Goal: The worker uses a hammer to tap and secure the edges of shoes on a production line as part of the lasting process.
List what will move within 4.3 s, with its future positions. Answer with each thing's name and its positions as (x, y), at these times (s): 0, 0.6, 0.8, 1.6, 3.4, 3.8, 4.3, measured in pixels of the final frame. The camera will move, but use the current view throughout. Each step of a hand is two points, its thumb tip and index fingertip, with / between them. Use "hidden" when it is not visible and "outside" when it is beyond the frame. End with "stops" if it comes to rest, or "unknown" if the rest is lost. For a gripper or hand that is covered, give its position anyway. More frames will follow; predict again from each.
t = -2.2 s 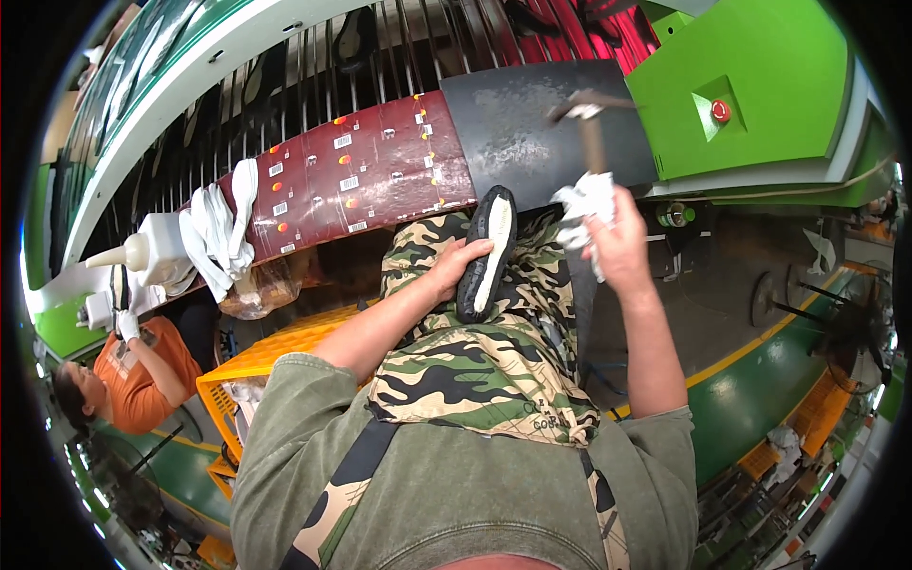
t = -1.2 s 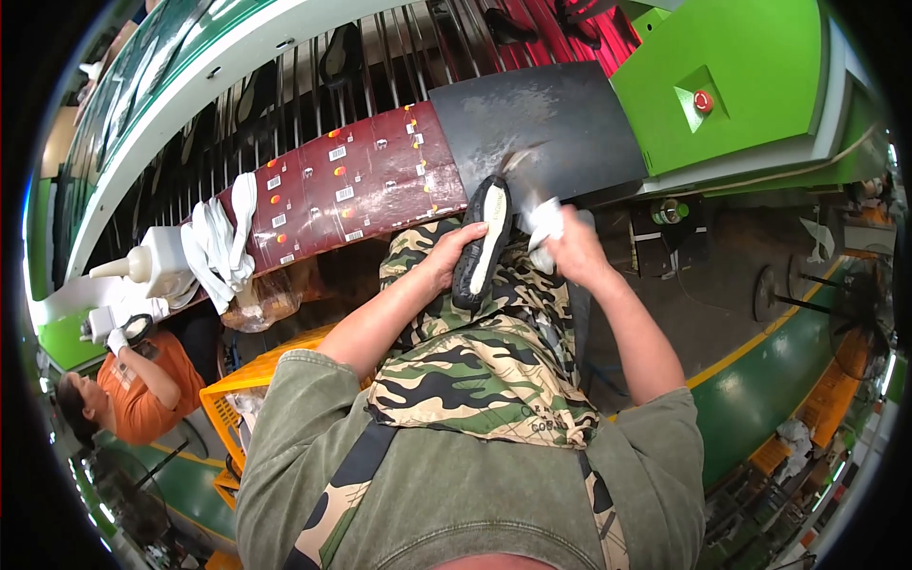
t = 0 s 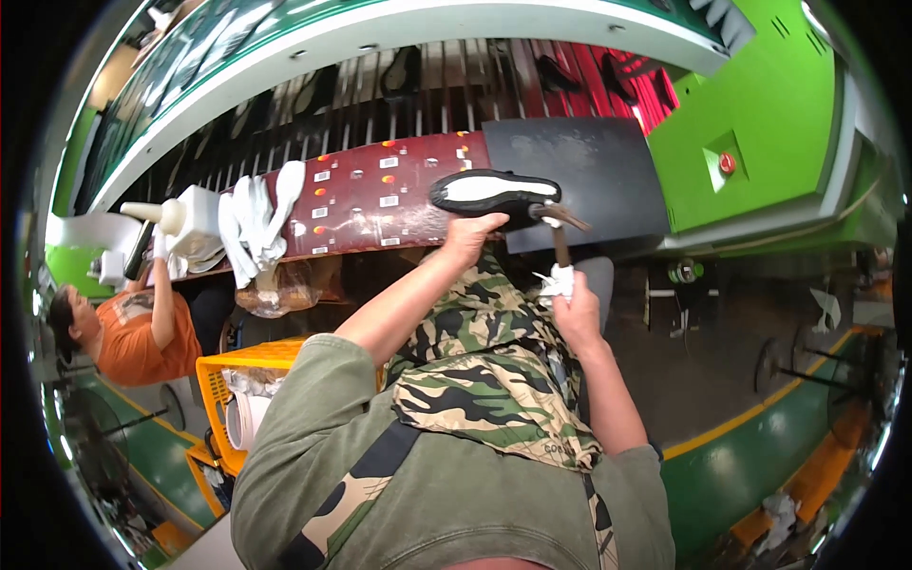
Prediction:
hammer with cloth-wrapped handle: (561, 249) (559, 247) (573, 239) (589, 214) (596, 226) (577, 231) (595, 229)
black shoe with white insole: (494, 195) (513, 203) (511, 211) (520, 240) (512, 226) (513, 221) (504, 220)
left hand: (504, 217)/(499, 199) (512, 259)/(499, 232) (501, 256)/(503, 247) (504, 259)/(512, 264) (494, 243)/(506, 253) (495, 241)/(507, 250) (488, 239)/(499, 248)
right hand: (561, 292)/(565, 275) (569, 288)/(576, 270) (571, 281)/(580, 263) (595, 252)/(604, 242) (585, 271)/(594, 261) (578, 273)/(588, 259) (576, 264)/(583, 261)

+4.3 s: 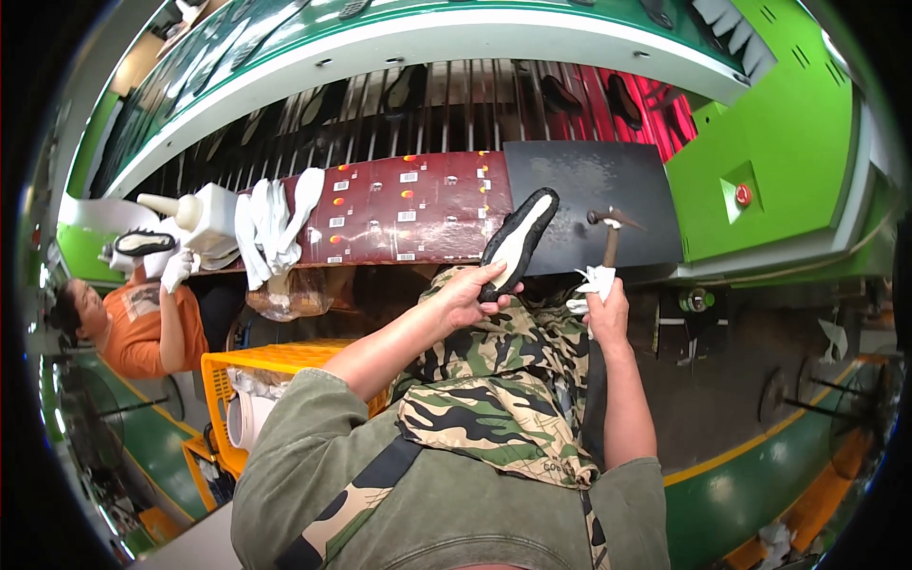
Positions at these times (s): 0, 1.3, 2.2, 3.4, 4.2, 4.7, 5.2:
hammer with cloth-wrapped handle: (608, 255) (616, 226) (573, 190) stops
black shoe with white insole: (519, 242) (455, 96) stops
left hand: (502, 261)/(512, 270) (672, 400)/(690, 376) outside outside/(698, 546) (649, 542)/(679, 503) (650, 526)/(678, 488) (649, 519)/(674, 486)
right hand: (588, 289)/(595, 286) (594, 263)/(601, 260) (838, 481)/outside (673, 332)/(448, 534) (567, 305)/(442, 422) (537, 278)/(417, 396) (533, 329)/(403, 431)

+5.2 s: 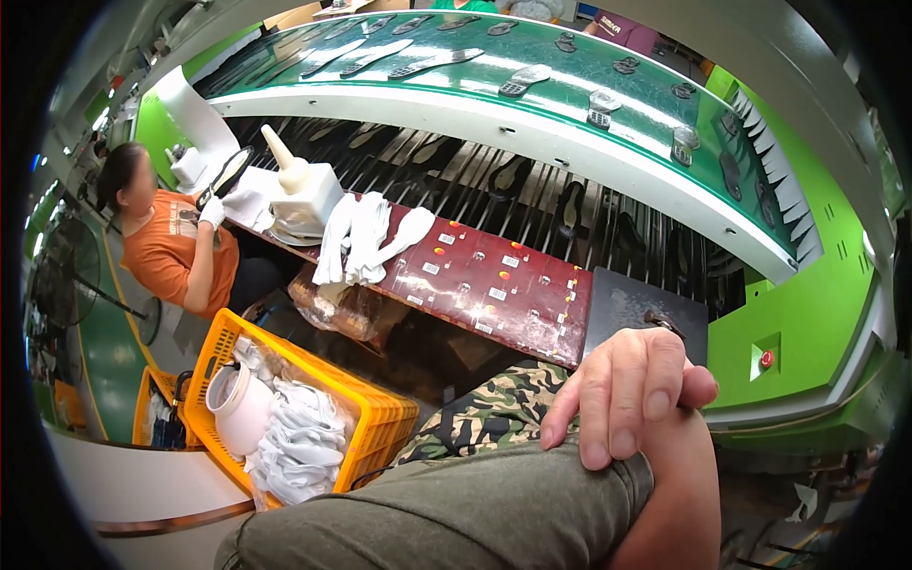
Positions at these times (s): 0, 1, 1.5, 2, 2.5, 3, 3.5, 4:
left hand: outside/(681, 558) outside (520, 396)/(514, 397) (550, 412)/(543, 408) (604, 279)/(602, 287) (606, 236)/(600, 239) stops
right hand: (715, 376)/(663, 416) (600, 337)/(583, 327) (637, 399)/(654, 388) (630, 387)/(649, 378) (607, 400)/(627, 391) stops

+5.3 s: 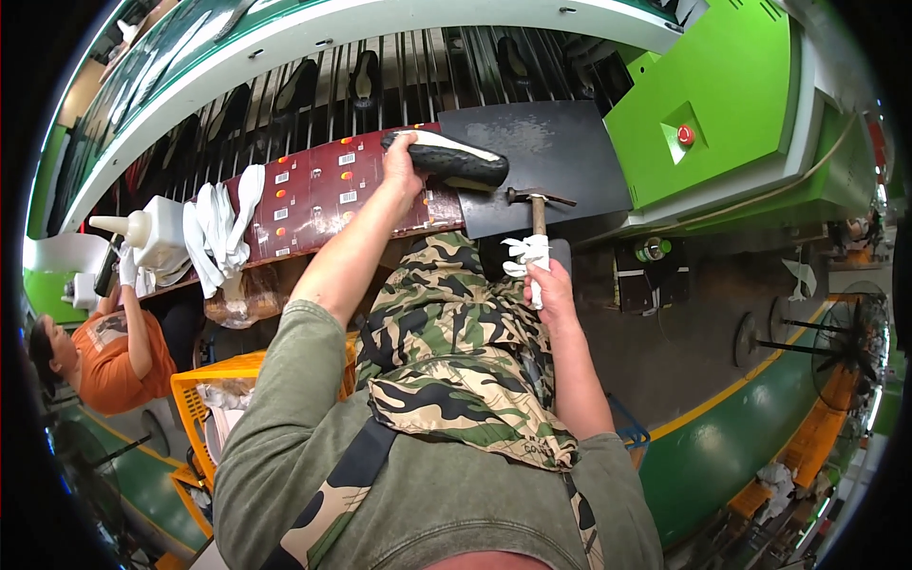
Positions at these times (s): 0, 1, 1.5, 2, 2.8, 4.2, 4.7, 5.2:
hammer with cloth-wrapped handle: (539, 232) (500, 201) (528, 205) (512, 218) (543, 174) (520, 214) (547, 211) (552, 164)
black shoe with white insole: (446, 158) (453, 283) (476, 264) (474, 273) stops
left hand: (413, 135)/(418, 136) (445, 263)/(461, 266) (472, 246)/(486, 250) (470, 249)/(486, 258) (471, 253)/(483, 259) stops
right hand: (529, 263)/(530, 262) (487, 241)/(485, 221) (530, 255)/(536, 231) (537, 265)/(539, 227) (547, 240)/(555, 216) (541, 260)/(548, 242) (543, 267)/(551, 252) (557, 227)/(565, 208)

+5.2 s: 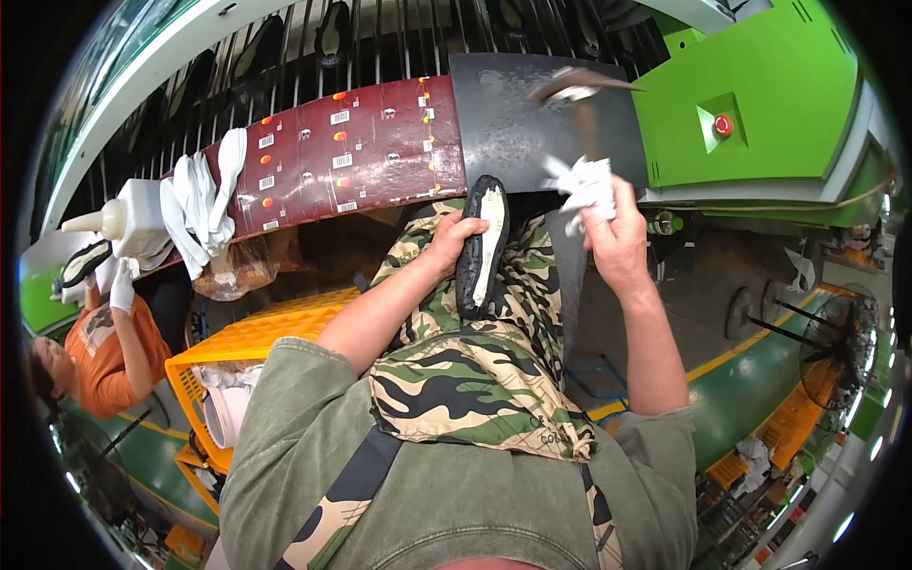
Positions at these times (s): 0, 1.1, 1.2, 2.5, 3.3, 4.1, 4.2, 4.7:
hammer with cloth-wrapped handle: (589, 145) (537, 191) (547, 178) (546, 179) (534, 186) (524, 199) (534, 203) (595, 180)
black shoe with white insole: (482, 247) (478, 249) (479, 249) (469, 243) (475, 246) (475, 242) (476, 245) (463, 160)
left hand: (484, 224)/(489, 221) (481, 226)/(486, 223) (482, 225)/(487, 223) (468, 221)/(482, 220) (475, 222)/(484, 218) (477, 220)/(483, 219) (477, 220)/(484, 219) (445, 151)/(453, 137)
right hand: (582, 210)/(592, 188) (551, 236)/(555, 215) (556, 227)/(560, 207) (560, 210)/(552, 200) (549, 237)/(553, 197) (546, 256)/(557, 210) (546, 257)/(554, 213) (568, 229)/(578, 210)

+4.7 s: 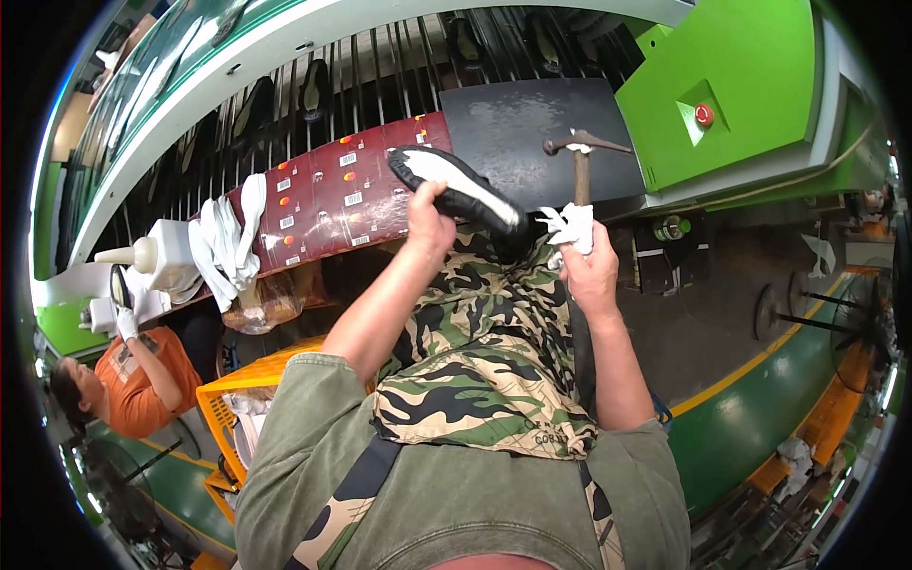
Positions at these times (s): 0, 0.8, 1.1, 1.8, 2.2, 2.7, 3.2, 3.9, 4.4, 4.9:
hammer with cloth-wrapped handle: (581, 191) (547, 192) (548, 185) (576, 169) (554, 183) (588, 184) (552, 205) (551, 198) (567, 208) (557, 216)
black shoe with white insole: (459, 190) (484, 196) (493, 221) (493, 220) (491, 221) (491, 216) (489, 213) (483, 210) (427, 177) (363, 81)
left hand: (440, 183)/(448, 169) (477, 222)/(489, 218) (481, 250)/(504, 241) (484, 253)/(506, 241) (483, 251)/(504, 239) (480, 244)/(503, 231) (479, 243)/(500, 230) (476, 237)/(495, 227) (419, 203)/(436, 196) (353, 102)/(363, 107)
right hand: (562, 241)/(570, 222) (549, 237)/(554, 216) (565, 219)/(574, 204) (570, 217)/(581, 197) (562, 233)/(569, 211) (563, 230)/(577, 212) (563, 247)/(567, 237) (548, 249)/(553, 235) (546, 240)/(548, 234) (541, 243)/(541, 232)

